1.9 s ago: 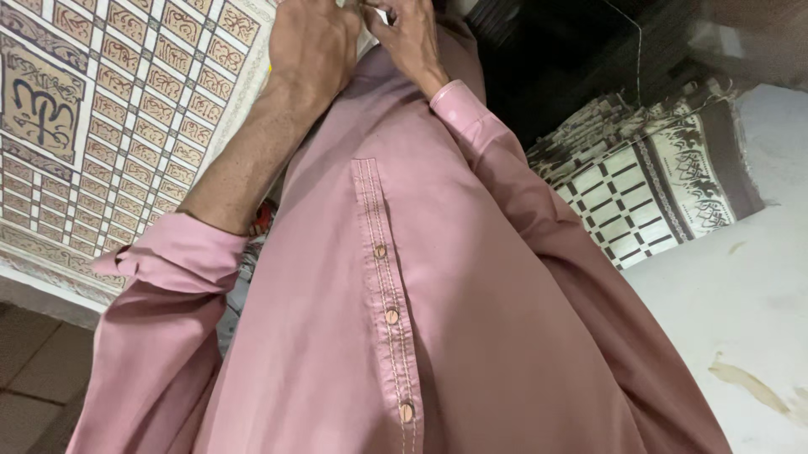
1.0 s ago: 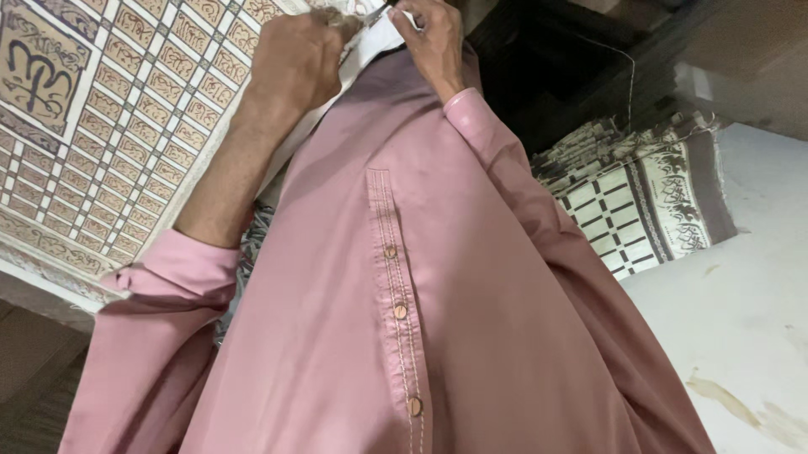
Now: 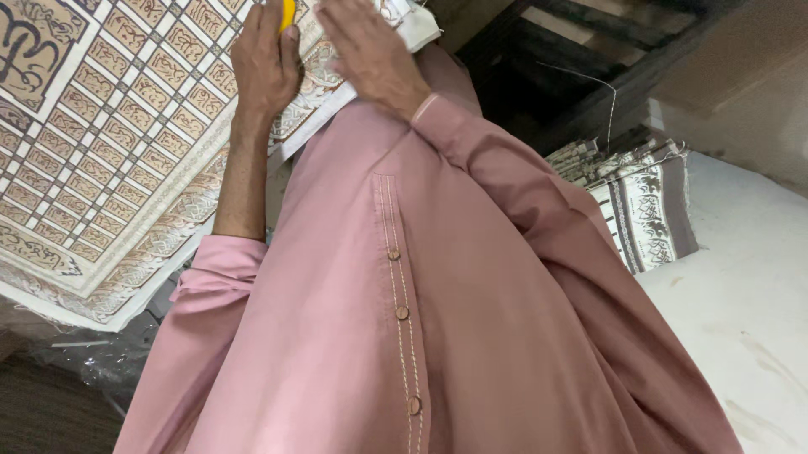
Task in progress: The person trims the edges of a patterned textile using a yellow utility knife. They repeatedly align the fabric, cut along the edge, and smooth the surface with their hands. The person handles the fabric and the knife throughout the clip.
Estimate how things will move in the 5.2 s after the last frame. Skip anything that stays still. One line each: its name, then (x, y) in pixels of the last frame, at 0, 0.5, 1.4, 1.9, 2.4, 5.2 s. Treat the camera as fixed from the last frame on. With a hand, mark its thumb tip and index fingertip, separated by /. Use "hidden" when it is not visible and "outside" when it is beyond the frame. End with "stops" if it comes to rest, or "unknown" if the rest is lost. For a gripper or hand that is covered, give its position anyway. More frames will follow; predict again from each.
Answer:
yellow utility knife: (287, 13) (290, 23) (344, 41) (342, 45) (321, 50) (222, 189)
white fabric edge strip: (322, 111) (322, 111) (391, 58) (396, 60) (393, 61) (278, 184)
left hand: (291, 27)/outside (293, 32)/(287, 4) (354, 54)/(365, 23) (356, 58)/(349, 48) (344, 62)/(339, 56) (236, 193)/(249, 171)
right hand: (330, 66)/(323, 7) (364, 76)/(376, 7) (388, 35)/(394, 32) (381, 37)/(387, 29) (386, 36)/(391, 28) (379, 90)/(385, 82)

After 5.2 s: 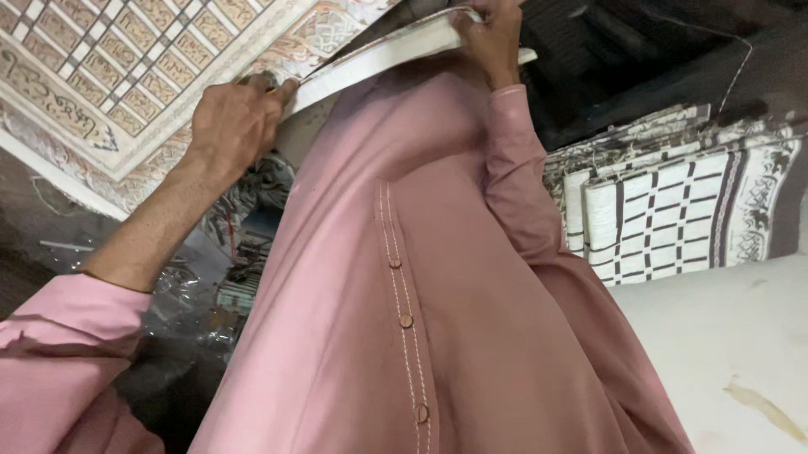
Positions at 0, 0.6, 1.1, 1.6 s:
yellow utility knife: (268, 91) (285, 97) (243, 122) (208, 143)
white fabric edge strip: (385, 53) (330, 97) (322, 100) (316, 101)
right hand: (455, 11)/(463, 3) (334, 87)/(330, 79) unknown

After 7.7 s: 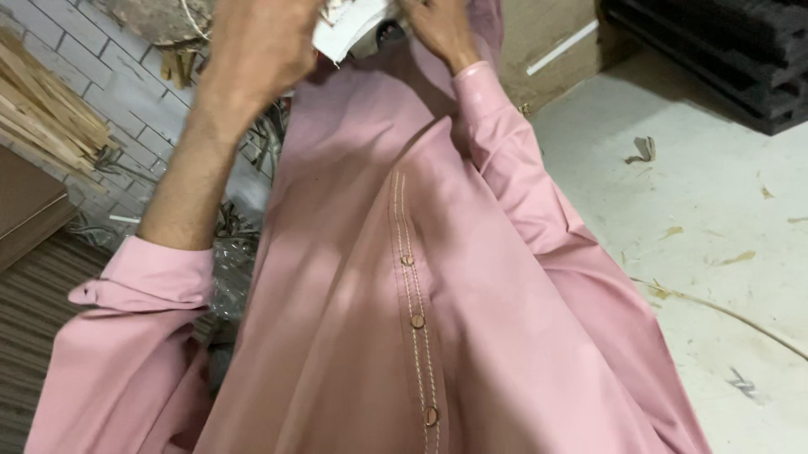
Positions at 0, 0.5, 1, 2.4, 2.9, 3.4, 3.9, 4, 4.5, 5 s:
patterned calligraphy textile: (332, 9) (332, 9) (332, 9) (332, 9) (332, 9) (332, 9) (332, 9) (332, 9) outside outside
yellow utility knife: hidden hidden hidden (281, 25) (224, 80) (305, 107) (146, 89) outside outside outside
white fabric edge strip: (353, 28) hidden hidden (370, 0) outside (321, 102) hidden hidden hidden hidden

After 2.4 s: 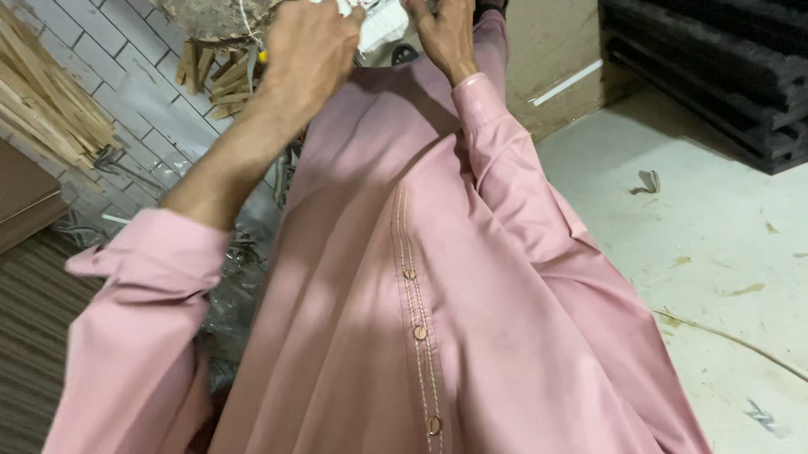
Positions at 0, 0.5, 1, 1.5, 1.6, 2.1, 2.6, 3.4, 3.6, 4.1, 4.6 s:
patterned calligraphy textile: (360, 5) (360, 5) (360, 5) (360, 5) (360, 5) outside outside outside outside outside hidden
yellow utility knife: (297, 38) (234, 88) (312, 120) (154, 92) outside outside outside outside outside outside outside
white fabric edge strip: (384, 24) (417, 9) (329, 115) hidden hidden hidden hidden hidden hidden hidden hidden
left hand: (345, 31)/(346, 12) (277, 96)/(274, 100) (337, 132)/(310, 99) (192, 100)/(155, 97) (254, 0)/outside outside outside outside outside outside outside
right hand: outside outside (326, 90)/(320, 65) outside outside outside outside (465, 29)/outside (520, 58)/(563, 9) (611, 110)/(692, 33) outside

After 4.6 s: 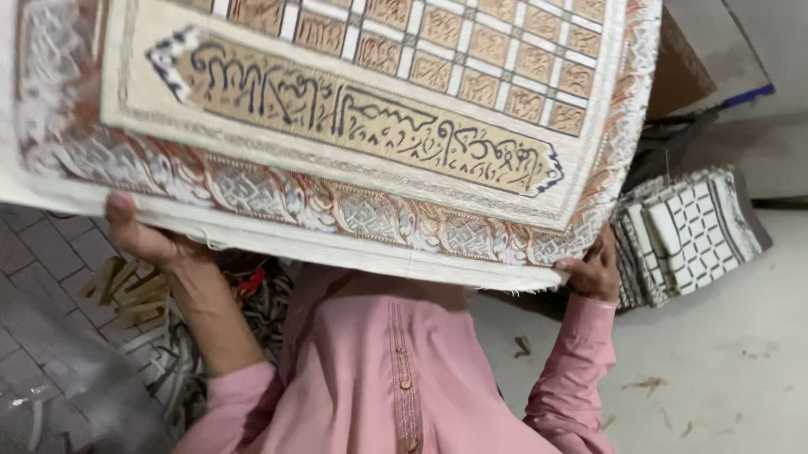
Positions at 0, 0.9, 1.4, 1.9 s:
patterned calligraphy textile: (360, 107) (439, 43) (474, 26) (503, 18)
yellow utility knife: (249, 153) (388, 252) (430, 117) (566, 78)
left hand: (139, 195)/(126, 144) (383, 231)/(374, 231) (444, 120)/(425, 107) (575, 80)/(588, 67)
right hand: (560, 264)/(581, 204) (559, 69)/(555, 42) (581, 72)/(576, 73) (577, 82)/(568, 83)

